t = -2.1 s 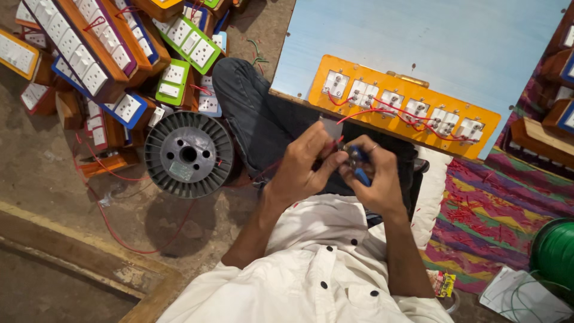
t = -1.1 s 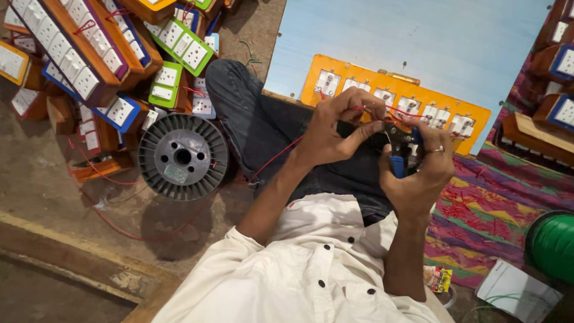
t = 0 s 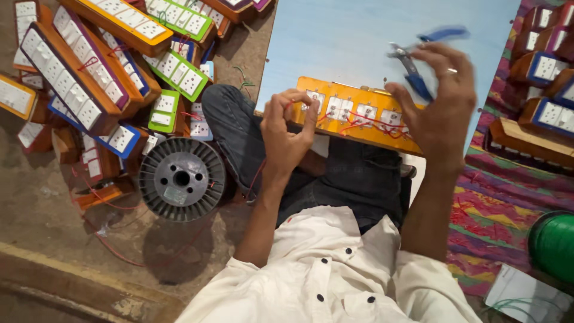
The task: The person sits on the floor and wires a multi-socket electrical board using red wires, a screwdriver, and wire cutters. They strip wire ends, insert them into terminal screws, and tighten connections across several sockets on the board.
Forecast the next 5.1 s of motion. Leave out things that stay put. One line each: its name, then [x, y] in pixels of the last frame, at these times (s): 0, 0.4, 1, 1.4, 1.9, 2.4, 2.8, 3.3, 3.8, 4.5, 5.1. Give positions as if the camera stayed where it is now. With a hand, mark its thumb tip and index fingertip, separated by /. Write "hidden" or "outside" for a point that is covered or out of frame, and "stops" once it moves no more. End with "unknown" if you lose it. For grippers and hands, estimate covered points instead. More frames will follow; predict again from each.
blue-handled wire cutters: [414, 59] [399, 40] stops
amber-handled screwdriver: [377, 91] [385, 86] [364, 86] [352, 89] [340, 97] [343, 113] [441, 82] [366, 133] [364, 137] [365, 132] [366, 130]
red wire length: [264, 164] [271, 152] [278, 149] [275, 148] [274, 149] [275, 148] [264, 161] [273, 148] [264, 148] [269, 151] [271, 160]
left hand: [316, 103]/[300, 103] [340, 114]/[326, 106] [341, 112]/[323, 108] [343, 114]/[323, 105] [338, 113]/[325, 107] [337, 114]/[321, 113] [345, 110]/[327, 97] [312, 102]/[311, 100] [316, 119]/[319, 96] [322, 125]/[327, 111] [321, 121]/[333, 103]
right hand: [386, 88]/[411, 58] [388, 79]/[389, 77] [365, 83]/[380, 51] [364, 86]/[373, 66] [348, 105]/[351, 83] [354, 113]/[340, 105] [431, 93]/[448, 70] [350, 117]/[356, 111] [347, 121]/[352, 113] [349, 113]/[355, 107] [349, 112]/[355, 108]

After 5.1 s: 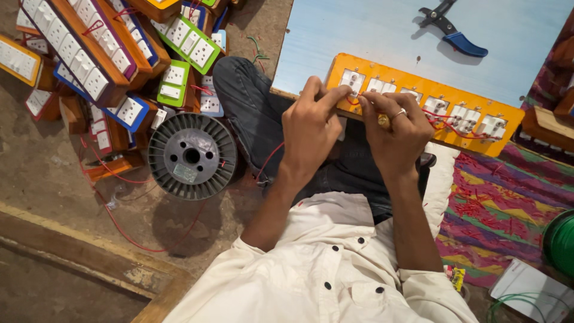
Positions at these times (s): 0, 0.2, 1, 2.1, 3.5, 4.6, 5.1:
amber-handled screwdriver: [383, 120] [384, 119] [383, 105] [393, 88] [365, 117] [371, 113] [366, 116]
red wire length: [278, 147] [279, 142] [274, 138] [279, 131] [287, 130] [291, 136] [288, 136]
left hand: [333, 108]/[347, 88] [340, 102]/[349, 86] [341, 99]/[347, 85] [340, 102]/[342, 90] [348, 107]/[349, 95] [348, 107]/[349, 94] [365, 111]/[347, 92]
right hand: [364, 99]/[371, 94] [364, 100]/[372, 94] [355, 104]/[367, 82] [391, 84]/[413, 72] [364, 109]/[349, 86] [369, 103]/[359, 95] [366, 100]/[353, 79]

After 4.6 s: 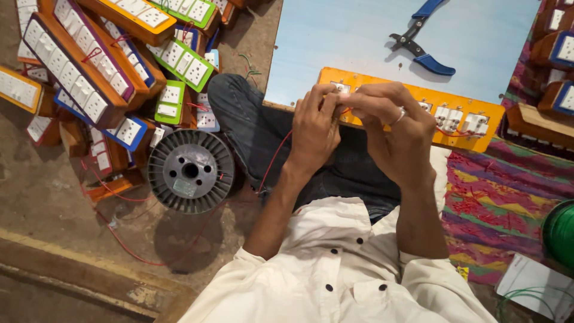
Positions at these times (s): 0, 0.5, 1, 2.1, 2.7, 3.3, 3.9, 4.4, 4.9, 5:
blue-handled wire cutters: [413, 41] [413, 41] [413, 41] [413, 41] [413, 41] [459, 23] [451, 152] [435, 155] [445, 171] [448, 170]
amber-handled screwdriver: [361, 112] [356, 115] [363, 104] hidden hidden [382, 68] stops
red wire length: [285, 139] [283, 139] [282, 139] [339, 167] [418, 35] [406, 29] [445, 1] [433, 16] [403, 38] [395, 30]
long red spool wire: hidden hidden hidden [288, 237] [292, 177] [289, 174] [291, 178] [289, 173] [365, 197] [362, 193]
left hand: [340, 109]/[340, 96] [356, 111]/[336, 93] [344, 112]/[352, 89] [345, 134]/[355, 136] [423, 142]/[429, 116] [399, 131]/[404, 114] [442, 129]/[436, 120] [431, 142]/[428, 133] [445, 134]/[462, 124] [438, 130]/[460, 120]
right hand: [358, 103]/[348, 95] [355, 100]/[341, 80] [357, 102]/[355, 93] [323, 225]/[321, 223] [434, 34]/[429, 29] [429, 49]/outside [435, 161]/[432, 135] [413, 161]/[417, 134] [415, 172]/[411, 171] [423, 166]/[419, 169]

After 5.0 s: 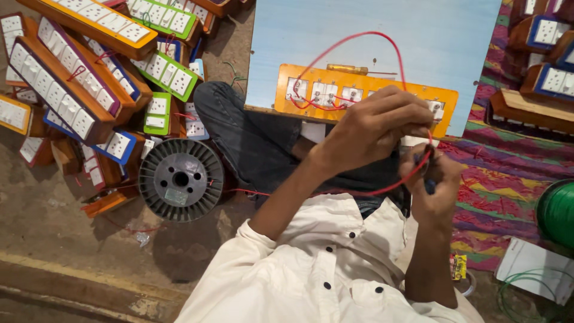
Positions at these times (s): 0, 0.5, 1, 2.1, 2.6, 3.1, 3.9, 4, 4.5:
blue-handled wire cutters: [427, 167] [425, 164] [425, 160] [452, 127] [428, 40] stops
amber-handled screwdriver: [357, 70] [357, 70] [357, 70] [357, 70] [368, 65] [448, 40] [446, 47] stops
red wire length: [368, 33] [355, 37] [349, 35] [364, 31] [373, 28] [368, 22] [371, 37] [368, 36] [352, 40]
long red spool wire: [354, 193] [343, 183] [334, 205] [343, 199] stops
left hand: [416, 127]/[435, 117] [410, 140]/[425, 124] [400, 126]/[411, 114] [408, 139]/[376, 126] [399, 109]/[403, 96] [387, 104]/[395, 95] [396, 105]/[398, 106] [393, 108]/[395, 108] [394, 107]/[399, 104]
right hand: [407, 164]/[405, 167] [410, 167]/[402, 156] [406, 151]/[413, 151] [427, 122]/[442, 112] [378, 63]/[368, 55] [458, 44]/[444, 50] [465, 49]/[445, 61] [465, 47]/[445, 60] [466, 45]/[443, 56]

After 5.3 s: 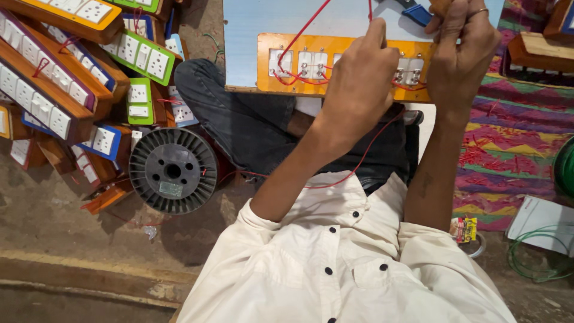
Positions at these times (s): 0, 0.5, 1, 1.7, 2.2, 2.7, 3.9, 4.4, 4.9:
amber-handled screwdriver: [438, 7] [436, 9] [434, 0] outside [424, 11] [428, 7] [422, 69] [421, 78] [416, 76]
red wire length: [325, 4] [372, 38] [360, 31] [352, 42] [363, 49] [346, 44] [332, 32] stops
left hand: [380, 77]/[384, 68] [409, 67]/[409, 64] [393, 64]/[391, 60] [389, 69]/[390, 62] [389, 87]/[401, 70] [391, 77]/[390, 48] [400, 80]/[393, 73] stops
right hand: [459, 1]/[437, 20] [459, 7]/[437, 19] outside/[436, 2] outside/[428, 4] [442, 2]/[426, 15] outside/[429, 15] [438, 72]/[451, 58] [423, 72]/[447, 61] [426, 75]/[437, 50]

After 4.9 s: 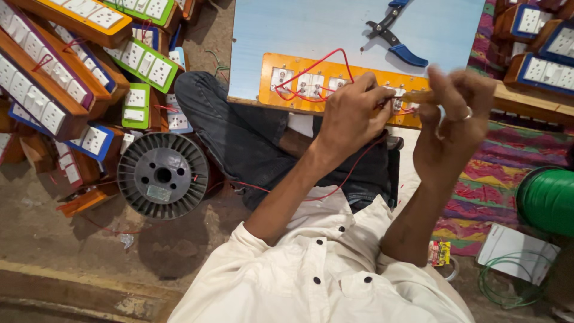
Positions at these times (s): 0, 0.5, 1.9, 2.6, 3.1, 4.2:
amber-handled screwdriver: [414, 97] [419, 97] [423, 107] [407, 57] [377, 74] [377, 74]
orange socket panel: [350, 89] [350, 89] [350, 89] [350, 89] [342, 135] [432, 155]
red wire length: [335, 51] [335, 52] [357, 58] [357, 58] [342, 138] [445, 200]
left hand: [393, 103]/[393, 93] [393, 102]/[384, 99] [400, 113]/[407, 87] [344, 152]/[347, 146] [323, 173]/[330, 145] [368, 111]/[478, 139]
right hand: [421, 97]/[432, 76] [422, 94]/[439, 82] [421, 94]/[426, 88] [420, 52]/[439, 44] [374, 150]/[359, 158] [439, 288]/[408, 241]

